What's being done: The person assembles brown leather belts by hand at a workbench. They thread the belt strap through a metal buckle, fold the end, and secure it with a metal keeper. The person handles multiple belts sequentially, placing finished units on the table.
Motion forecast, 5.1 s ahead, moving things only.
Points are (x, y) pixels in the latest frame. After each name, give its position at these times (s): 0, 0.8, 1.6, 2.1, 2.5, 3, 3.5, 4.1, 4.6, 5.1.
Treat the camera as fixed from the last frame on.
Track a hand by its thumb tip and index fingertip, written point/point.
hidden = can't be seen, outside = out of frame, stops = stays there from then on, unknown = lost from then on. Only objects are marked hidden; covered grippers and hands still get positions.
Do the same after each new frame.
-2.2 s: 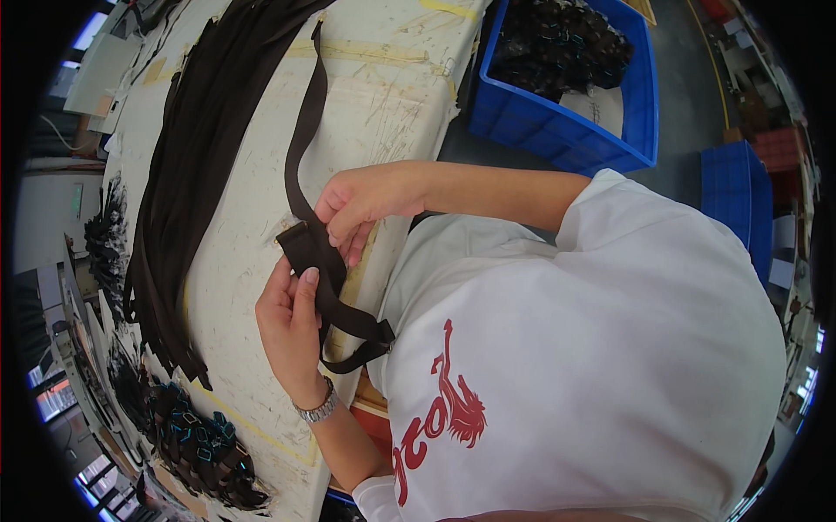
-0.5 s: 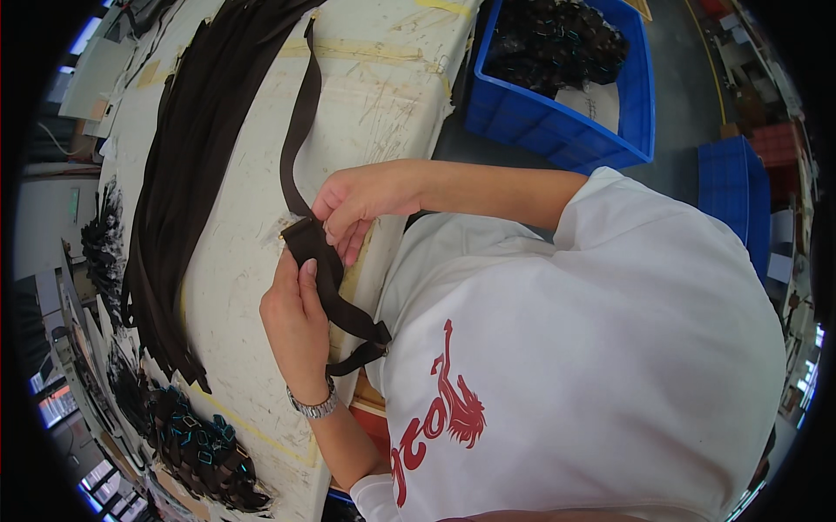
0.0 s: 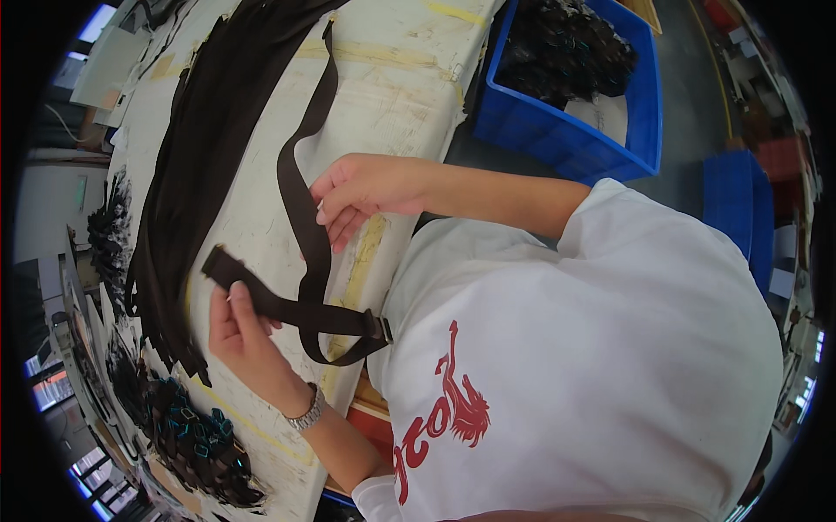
assembled brown belt with buckle: (306, 219) (315, 245) (329, 256) (352, 263) (355, 254) (351, 245) (351, 251) (343, 233) (350, 265) (352, 272)
left hand: (236, 284)/(242, 270) (247, 492)/(252, 486) (276, 471)/(277, 469) (283, 472)/(280, 468) (287, 471)/(284, 469) (284, 467)/(284, 465) (267, 461)/(272, 462) (232, 415)/(231, 410) stops
right hand: (322, 216)/(310, 229) (310, 197)/(291, 177) (363, 50)/(384, 41) (389, 24)/(396, 21) outside outside (303, 264)/(269, 278) (279, 396)/(272, 401) (244, 379)/(244, 383) (245, 383)/(247, 387)

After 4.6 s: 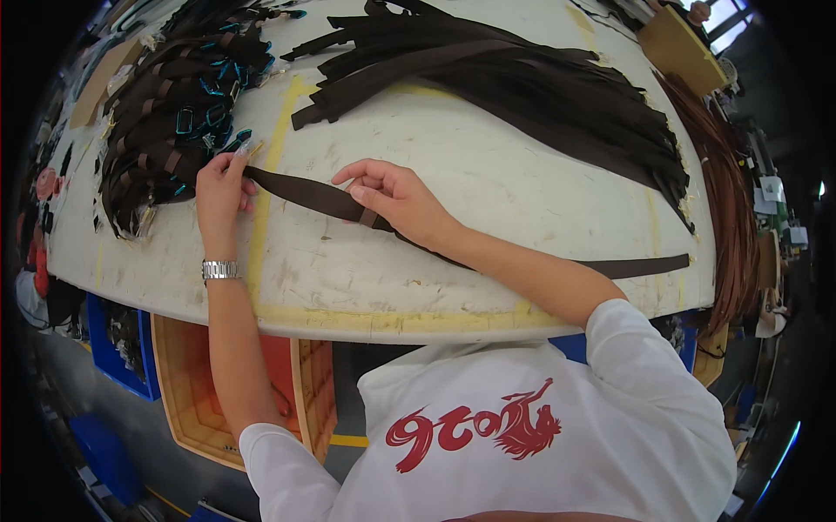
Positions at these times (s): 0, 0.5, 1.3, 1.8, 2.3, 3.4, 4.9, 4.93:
assembled brown belt with buckle: (460, 264) (450, 266) (585, 263) (466, 265) (477, 272) stops
long brown strap: hidden hidden hidden (502, 49) (565, 87) (550, 156) (549, 234) (547, 235)
left hand: (245, 149)/(249, 162) (240, 152)/(246, 161) (221, 240)/(211, 208) (254, 239)/(254, 214) (494, 240)/(495, 211) (324, 142)/(353, 134) (180, 145)/(173, 170) (175, 145)/(171, 168)
right hand: (353, 191)/(338, 187) (349, 194)/(335, 194) (313, 309)/(285, 268) (462, 55)/(458, 37) (435, 82)/(459, 62) (725, 189)/(724, 175) (398, 230)/(403, 209) (396, 232)/(401, 211)

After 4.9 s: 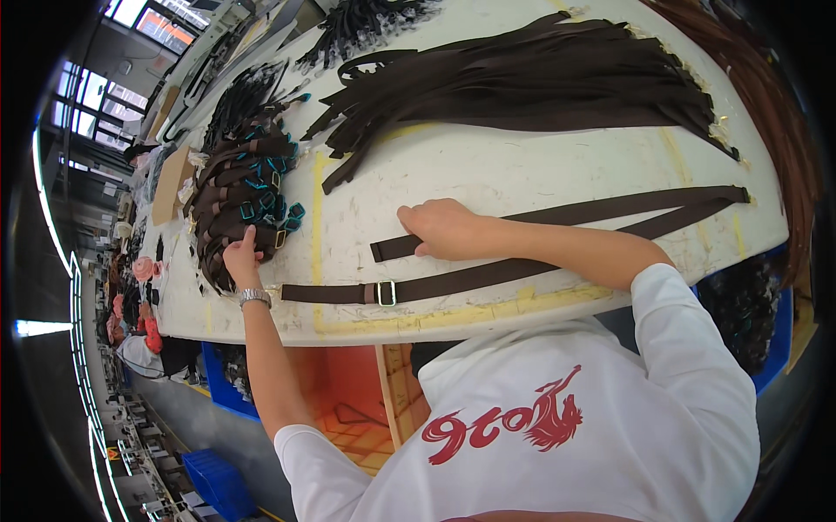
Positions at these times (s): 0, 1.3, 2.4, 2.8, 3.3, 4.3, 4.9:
long brown strap: (562, 215) (571, 210) (589, 212) (593, 212) (587, 211) stops
short brown strap with gold buckle: (256, 238) (114, 247) (358, 177) (355, 196) (378, 206) (402, 207) (403, 207)
left hand: (249, 226)/(251, 241) (93, 215)/(101, 209) (324, 137)/(324, 137) (303, 162)/(298, 162) (328, 183)/(339, 177) (380, 195)/(387, 205) (379, 196)/(386, 203)
right hand: (421, 250)/(420, 233) (402, 220)/(399, 227) (385, 192)/(375, 200) (386, 209)/(377, 217) (395, 214)/(387, 214) (409, 191)/(395, 198) (413, 197)/(396, 199)

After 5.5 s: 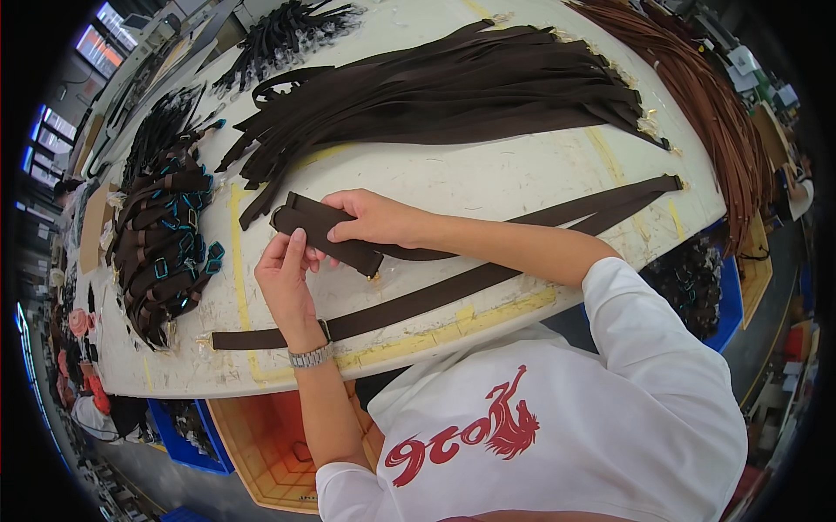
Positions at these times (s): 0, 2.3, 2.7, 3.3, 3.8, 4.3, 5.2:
short brown strap with gold buckle: (323, 239) (320, 240) (320, 242) (287, 250) (281, 250) (284, 251) (290, 252)
left hand: (298, 230)/(305, 237) (290, 230)/(297, 235) (264, 228)/(287, 218) (231, 239)/(245, 219) (231, 244)/(241, 218) (233, 253)/(236, 237) (241, 263)/(248, 246)
right hand: (333, 239)/(315, 232) (333, 251)/(313, 233) (336, 253)/(314, 236) (331, 262)/(311, 252) (336, 262)/(316, 253) (337, 259)/(317, 252) (332, 254)/(324, 249)

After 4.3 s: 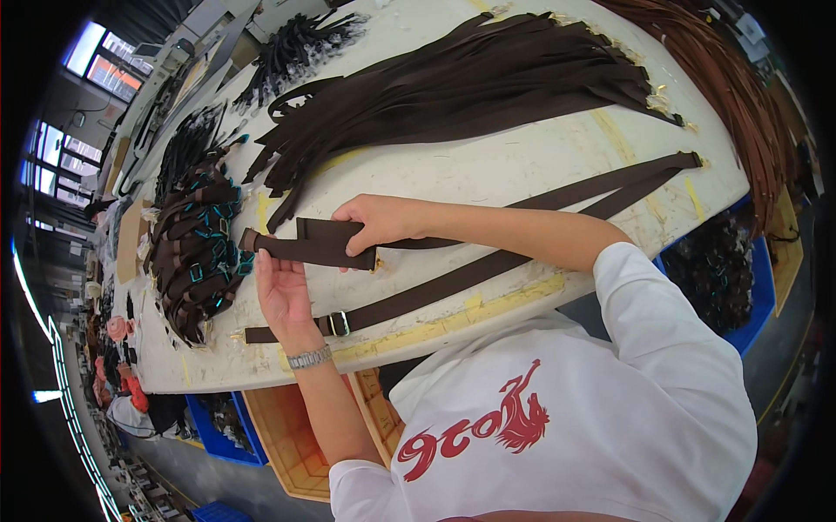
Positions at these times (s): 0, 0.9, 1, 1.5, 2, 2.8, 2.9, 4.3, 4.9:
short brown strap with gold buckle: (306, 251) (311, 252) (318, 251) (328, 260) (333, 242) stops
left hand: (260, 255)/(262, 241) (268, 264)/(274, 248) (284, 261)/(290, 245) (311, 264)/(318, 246) (334, 242)/(342, 244) (323, 246)/(332, 257) (324, 247)/(333, 258) (300, 241)/(302, 237) (301, 244)/(302, 241)
right hand: (352, 256)/(335, 250) (347, 252)/(341, 247) (348, 252)/(341, 246) (338, 221)/(339, 231) (335, 234)/(338, 249) (356, 254)/(342, 255) stops

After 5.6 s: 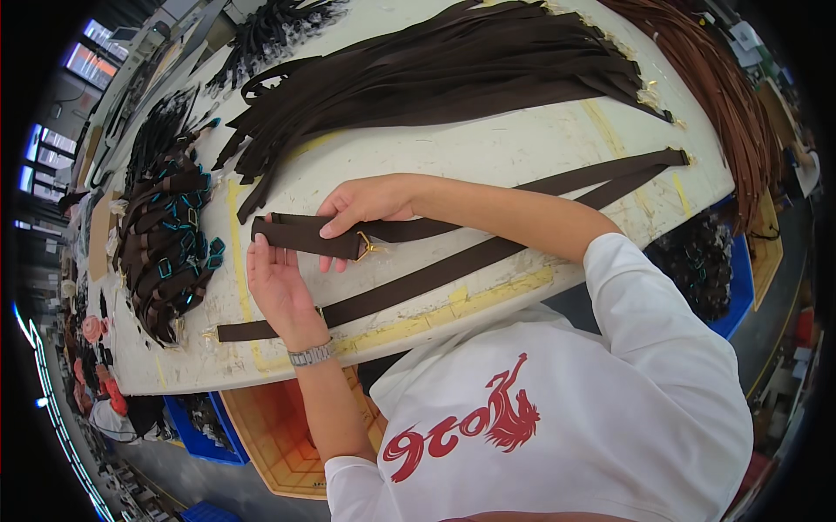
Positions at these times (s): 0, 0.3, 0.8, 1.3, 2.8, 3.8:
short brown strap with gold buckle: (300, 238) (269, 230) (337, 252) (331, 260) (330, 244) (336, 247)
left hand: (255, 235)/(260, 229) (263, 257)/(267, 246) (320, 248)/(310, 251) (284, 232)/(278, 238) (303, 248)/(307, 253) (279, 250)/(290, 252)
right hand: (327, 241)/(318, 250) (321, 221)/(319, 238) (346, 264)/(340, 268) (349, 265)/(339, 274) (337, 255)/(323, 253) (346, 254)/(330, 254)

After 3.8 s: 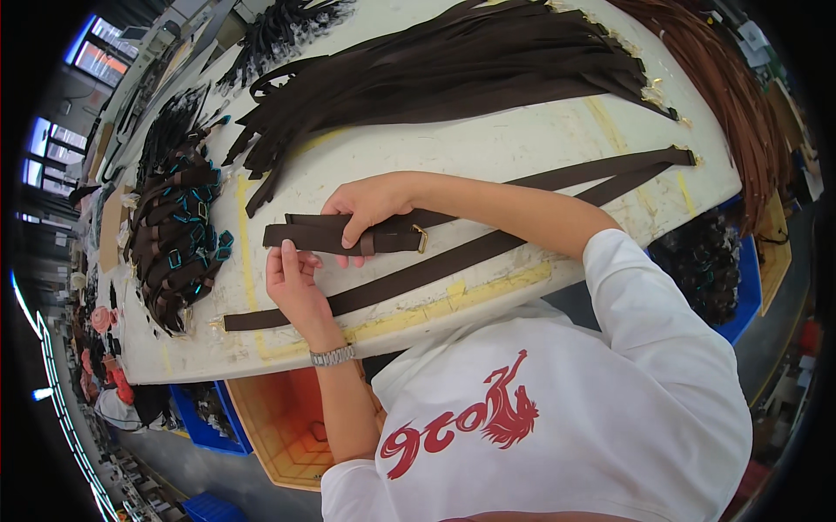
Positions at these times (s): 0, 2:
long brown strap: (515, 184) (511, 208)
short brown strap with gold buckle: (340, 240) (306, 248)
left hand: (284, 243)/(295, 244) (267, 236)/(268, 250)
right hand: (348, 247)/(333, 247) (313, 244)/(315, 255)

